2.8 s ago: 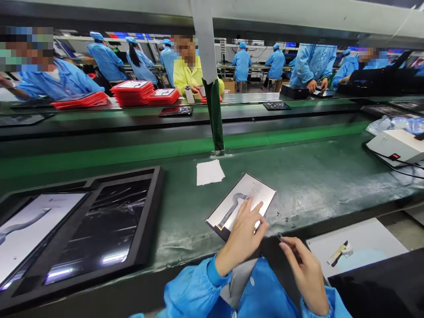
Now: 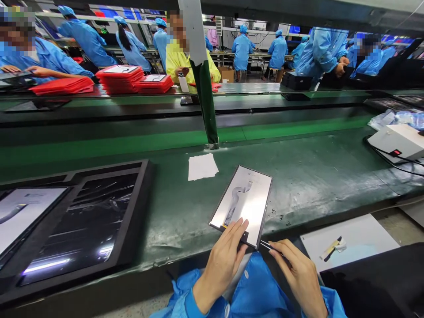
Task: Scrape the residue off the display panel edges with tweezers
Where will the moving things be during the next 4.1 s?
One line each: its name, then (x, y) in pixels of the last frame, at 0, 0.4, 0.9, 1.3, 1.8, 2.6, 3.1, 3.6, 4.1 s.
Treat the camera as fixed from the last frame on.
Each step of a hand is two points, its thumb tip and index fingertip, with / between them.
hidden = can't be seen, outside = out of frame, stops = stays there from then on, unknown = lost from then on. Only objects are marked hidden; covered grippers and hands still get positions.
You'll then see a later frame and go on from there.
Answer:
left hand: (242, 243)/(249, 223) (242, 242)/(248, 222) (247, 245)/(251, 224) (253, 245)/(261, 227) (253, 245)/(259, 240) (254, 246)/(258, 233) (254, 246)/(259, 234) (251, 246)/(262, 240) (254, 246)/(257, 223)
right hand: (274, 250)/(266, 246) (273, 248)/(265, 247) (269, 246)/(265, 253) (266, 244)/(267, 253) (265, 245)/(264, 255) (268, 247)/(265, 250) (265, 244)/(268, 255) (265, 243)/(268, 253) (266, 243)/(269, 256)

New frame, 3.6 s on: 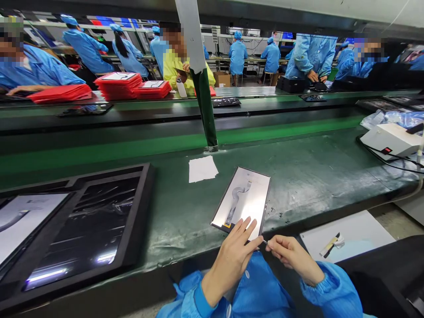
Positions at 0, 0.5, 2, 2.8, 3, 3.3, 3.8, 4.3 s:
left hand: (252, 244)/(263, 238) (255, 243)/(258, 221) (248, 242)/(254, 220) stops
right hand: (266, 239)/(268, 250) (267, 240)/(270, 253) (264, 243)/(266, 258) (264, 244)/(267, 257) (264, 246)/(267, 259) (262, 247)/(267, 256) (264, 247)/(267, 260) (266, 245)/(266, 259)

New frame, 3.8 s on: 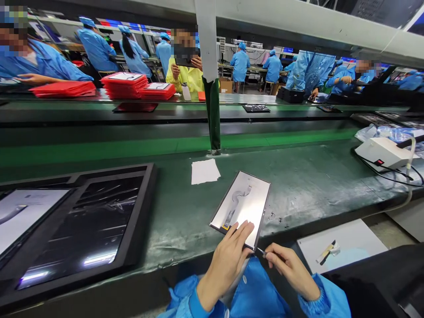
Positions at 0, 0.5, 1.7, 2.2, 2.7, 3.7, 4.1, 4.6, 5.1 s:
metal tweezers: (262, 253) (263, 253) (263, 253) (266, 249) (274, 245) (263, 252) (262, 253) (262, 255) (263, 259)
left hand: (248, 245)/(254, 224) (248, 244)/(254, 225) (249, 245)/(255, 223) (250, 247)/(255, 225) (259, 229)/(262, 237) (250, 252)/(256, 230) (247, 248)/(256, 229) (247, 246)/(255, 231) (241, 243)/(256, 230)
right hand: (264, 251)/(266, 264) (266, 249)/(265, 264) (267, 249)/(264, 263) (268, 248)/(267, 260) (279, 249)/(273, 254) (268, 255)/(261, 255) (268, 253)/(262, 258) (265, 252)/(266, 265) (267, 256)/(269, 270)

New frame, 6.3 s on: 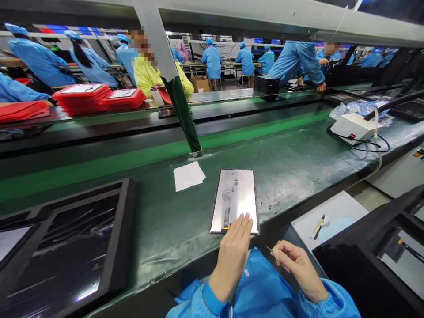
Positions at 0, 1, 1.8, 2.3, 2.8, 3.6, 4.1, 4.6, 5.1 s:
silver-backed display panel with flex cable: (235, 201) (236, 200) (236, 200) (236, 200) (236, 200) (240, 204) (240, 210) (232, 215) (212, 234)
metal tweezers: (271, 250) (277, 253) (272, 228) (295, 228) (284, 227) (278, 228) (283, 235) (273, 229) (263, 223)
left hand: (245, 233)/(254, 220) (246, 229)/(253, 214) (266, 224)/(266, 228) (269, 194)/(266, 200) (276, 263)/(266, 268) (202, 238)/(206, 234) (214, 225)/(222, 217) (209, 231)/(213, 228) (201, 258)/(201, 256)
right hand: (273, 248)/(275, 261) (281, 251)/(283, 266) (277, 231)/(272, 232) (291, 230)/(288, 227) (274, 228)/(270, 230) (267, 228)/(268, 242) (272, 234)/(274, 248) unknown

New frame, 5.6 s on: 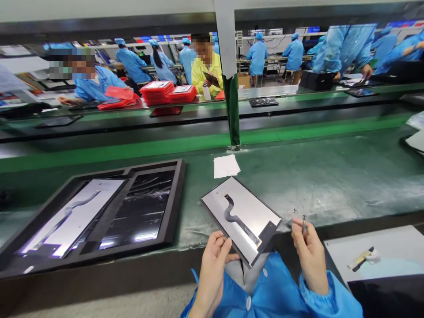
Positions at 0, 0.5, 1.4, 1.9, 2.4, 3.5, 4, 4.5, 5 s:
silver-backed display panel with flex cable: (241, 218) (243, 214) (247, 211) (247, 209) stops
metal tweezers: (304, 228) (277, 260) (283, 255) (284, 251) (283, 250) (282, 248) (281, 246) stops
left hand: (234, 236)/(228, 234) (241, 233)/(233, 233) (260, 233)/(246, 218) (263, 233)/(246, 217) (263, 231)/(245, 217) stops
right hand: (293, 225)/(289, 222) (265, 259)/(258, 265) (272, 249)/(267, 263) (271, 244)/(269, 261) (272, 245)/(268, 261) (269, 245)/(267, 260) (271, 242)/(266, 256) (269, 240)/(265, 251) (273, 242)/(265, 252)

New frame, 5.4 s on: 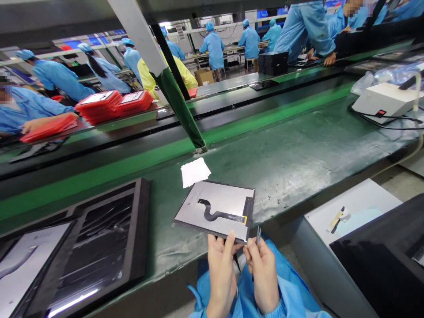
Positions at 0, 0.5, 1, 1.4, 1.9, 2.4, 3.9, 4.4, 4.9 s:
metal tweezers: (258, 236) (258, 234) (258, 234) (257, 235) (256, 236) (259, 230) (255, 245) (262, 245) (259, 245)
right hand: (248, 236)/(244, 246) (246, 235)/(246, 248) (245, 234)/(245, 246) (247, 236)/(245, 249) (246, 237)/(244, 250) (255, 234)/(252, 245) (252, 243)/(255, 256) (257, 244)/(253, 245) (259, 244)/(255, 247)

